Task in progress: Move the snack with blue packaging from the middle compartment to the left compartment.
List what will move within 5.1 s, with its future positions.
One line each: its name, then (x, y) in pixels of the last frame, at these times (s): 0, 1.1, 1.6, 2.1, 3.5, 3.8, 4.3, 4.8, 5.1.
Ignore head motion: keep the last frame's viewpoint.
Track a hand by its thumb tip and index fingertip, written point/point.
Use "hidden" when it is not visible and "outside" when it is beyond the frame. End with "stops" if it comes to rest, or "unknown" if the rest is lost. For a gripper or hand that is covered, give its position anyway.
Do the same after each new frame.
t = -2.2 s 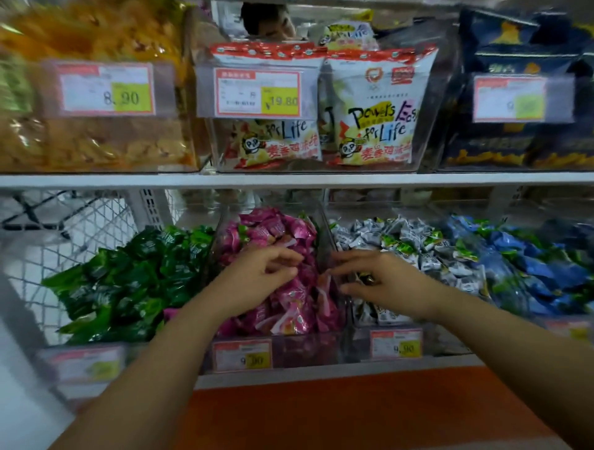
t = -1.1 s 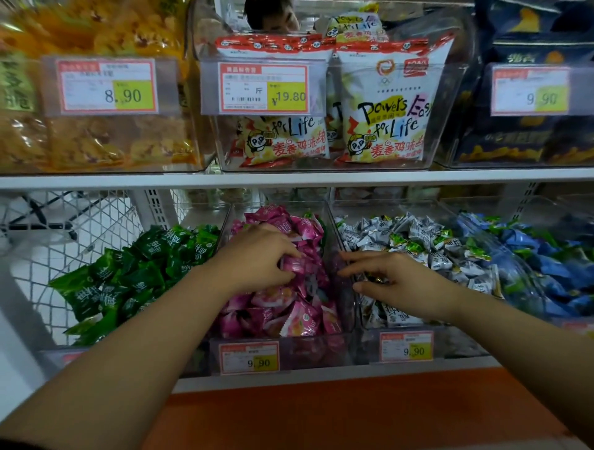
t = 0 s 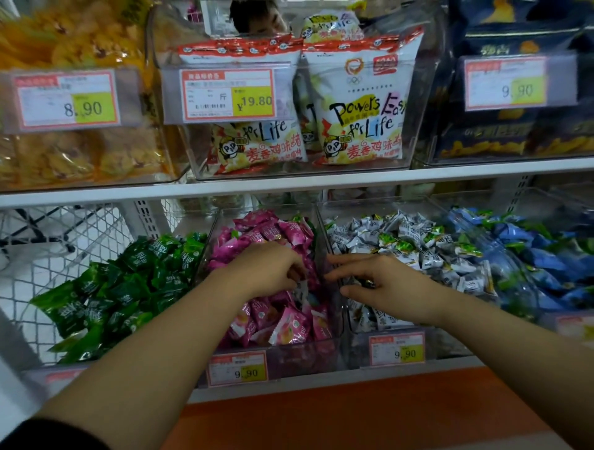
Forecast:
silver-white snack packet: (301, 293) (383, 237) (399, 244) (426, 228) hidden hidden hidden hidden hidden
blue and green snack packet: hidden (312, 294) (311, 299) (305, 264) hidden hidden hidden hidden hidden
left hand: (298, 282)/(306, 270) (318, 268)/(321, 266) (296, 290)/(308, 285) (294, 251)/(303, 245) (397, 247)/(407, 247) (266, 245)/(276, 244) (201, 268)/(208, 256) (204, 273)/(213, 260) (204, 274)/(213, 261)
right hand: (339, 287)/(318, 275) (378, 243)/(379, 222) (393, 251)/(396, 229) (420, 231)/(424, 214) (479, 249)/(461, 232) (354, 261)/(339, 248) (218, 322)/(201, 287) (300, 291)/(282, 274) (229, 334)/(208, 310)

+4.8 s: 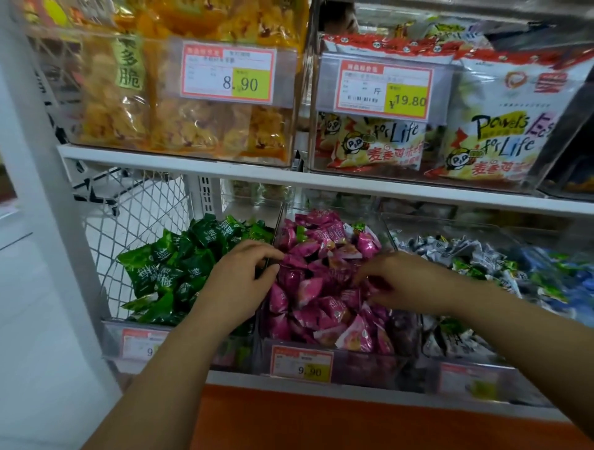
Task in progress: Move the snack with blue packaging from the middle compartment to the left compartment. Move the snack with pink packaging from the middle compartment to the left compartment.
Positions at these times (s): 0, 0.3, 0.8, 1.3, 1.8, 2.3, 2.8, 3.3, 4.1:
silver-white snack packet: hidden hidden (305, 297) (307, 298) (334, 268) (427, 273) hidden hidden hidden
silver-white snack packet: hidden hidden hidden hidden hidden hidden hidden (314, 317) (473, 266)
left hand: (279, 262)/(287, 251) (279, 263)/(287, 252) (278, 264)/(286, 253) (278, 267)/(286, 255) (277, 264)/(286, 256) (290, 268)/(297, 261) (277, 274)/(288, 263) (278, 278)/(287, 266) (281, 276)/(292, 268)
right hand: (367, 299)/(347, 278) (296, 328)/(275, 300) (360, 282)/(345, 258) (310, 302)/(302, 288) (348, 263)/(347, 262) (427, 272)/(413, 261) (328, 278)/(316, 271) (317, 330)/(314, 313) (479, 276)/(466, 268)

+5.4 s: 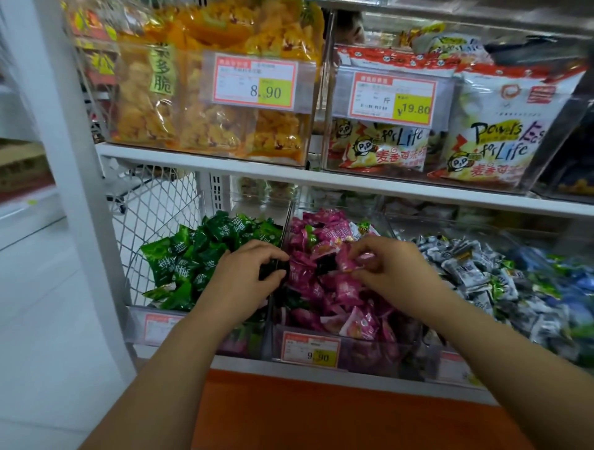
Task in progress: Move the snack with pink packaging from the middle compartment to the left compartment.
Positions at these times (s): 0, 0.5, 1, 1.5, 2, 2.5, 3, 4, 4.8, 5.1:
dark green snack packet: (326, 264) (326, 264) (326, 264) (315, 272) hidden hidden hidden hidden hidden hidden
blue and green snack packet: (310, 236) (310, 236) (310, 236) (310, 236) (310, 236) (309, 235) (343, 257) (271, 234) (246, 229) (245, 232)
dark green snack packet: hidden hidden hidden hidden hidden hidden (321, 261) (321, 261) (333, 246) (354, 258)
left hand: (286, 269)/(292, 257) (286, 270)/(292, 257) (283, 269)/(289, 254) (289, 262)/(298, 245) (232, 240)/(236, 219) (239, 243)/(249, 232) (263, 243)/(273, 233) (276, 227)/(276, 206) (254, 227)/(252, 205) (254, 229)/(251, 207)
right hand: (350, 271)/(347, 261) (354, 291)/(344, 282) (285, 298)/(281, 285) (321, 252)/(323, 253) (322, 247)/(314, 244) (308, 247)/(304, 215) (342, 254)/(338, 250) (322, 259)/(313, 238) (338, 242)/(336, 232) (351, 247)/(350, 244)

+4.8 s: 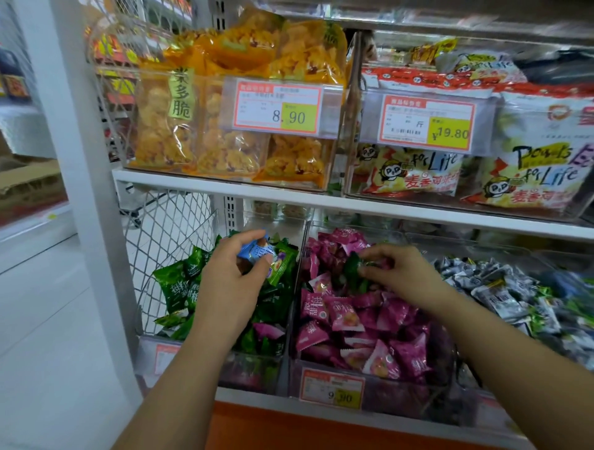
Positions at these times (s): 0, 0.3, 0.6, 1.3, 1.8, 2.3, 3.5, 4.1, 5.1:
blue and green snack packet: (263, 255) (262, 259) (260, 259) (257, 258) (235, 253) (218, 253) outside hidden hidden
dark green snack packet: (354, 272) (377, 285) (369, 287) (342, 303) (328, 295) (269, 263) hidden hidden hidden
left hand: (271, 253)/(269, 230) (271, 256)/(268, 233) (267, 255)/(266, 231) (265, 254)/(263, 230) (245, 249)/(240, 226) (221, 246)/(217, 225) (591, 319)/outside (445, 288)/(458, 277) (317, 265)/(324, 254)
right hand: (359, 268)/(356, 256) (373, 273)/(372, 270) (384, 293)/(361, 279) (345, 315)/(336, 292) (337, 298)/(328, 285) (285, 265)/(268, 253) outside (529, 302)/(499, 291) (387, 259)/(371, 250)

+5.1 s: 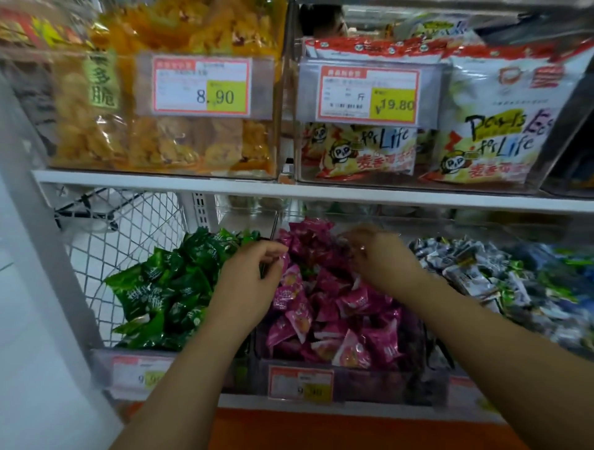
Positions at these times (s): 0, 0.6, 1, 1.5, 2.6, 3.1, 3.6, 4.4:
silver-white snack packet: hidden hidden hidden hidden (361, 240) (355, 235) (417, 238) hidden
dark green snack packet: hidden hidden hidden hidden (381, 252) (381, 252) (367, 245) (342, 233)
left hand: (282, 257)/(288, 245) (282, 262)/(292, 249) (279, 256)/(287, 244) (316, 253)/(326, 241) (346, 255)/(358, 254) (354, 239)/(353, 225) (403, 228)/(402, 210) (334, 220)/(334, 220)
right hand: (356, 245)/(341, 237) (399, 259)/(386, 250) (319, 291)/(321, 270) (397, 265)/(381, 251) (405, 273)/(386, 259) (406, 273)/(386, 259) (441, 285)/(429, 276) (390, 275)/(384, 270)

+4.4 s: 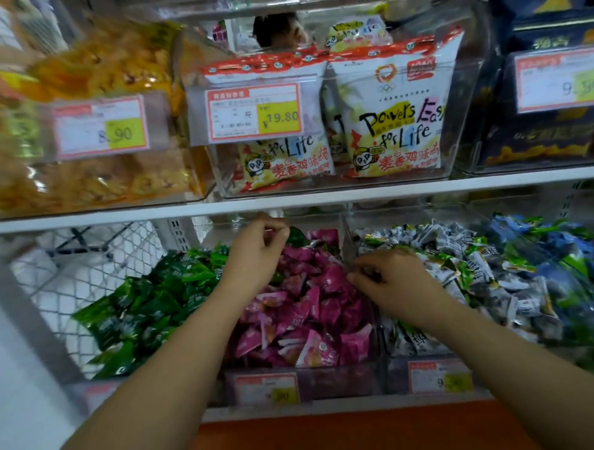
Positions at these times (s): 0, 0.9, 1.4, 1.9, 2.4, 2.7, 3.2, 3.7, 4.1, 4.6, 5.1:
dark green snack packet: (294, 238) (188, 277) hidden hidden hidden hidden hidden hidden hidden hidden hidden
silver-white snack packet: hidden hidden hidden hidden hidden hidden hidden (314, 244) (314, 244) (312, 242) (341, 227)
left hand: (287, 225)/(287, 226) (202, 272)/(207, 246) (328, 238)/(333, 232) (323, 281)/(335, 284) (312, 301)/(319, 288) (306, 273)/(314, 263) (299, 251)/(305, 238) (299, 291)/(312, 284) (301, 231)/(307, 226) (313, 249)/(313, 230) (348, 236)/(343, 213)
right hand: (346, 270)/(345, 266) (347, 275)/(343, 268) (365, 262)/(352, 256) (366, 265)/(348, 256) (365, 266)/(348, 256) (364, 266)/(347, 257) (368, 260)/(352, 257) (368, 261)/(349, 254) (368, 260)/(351, 256) (365, 263)/(349, 257) (365, 243)/(362, 212)

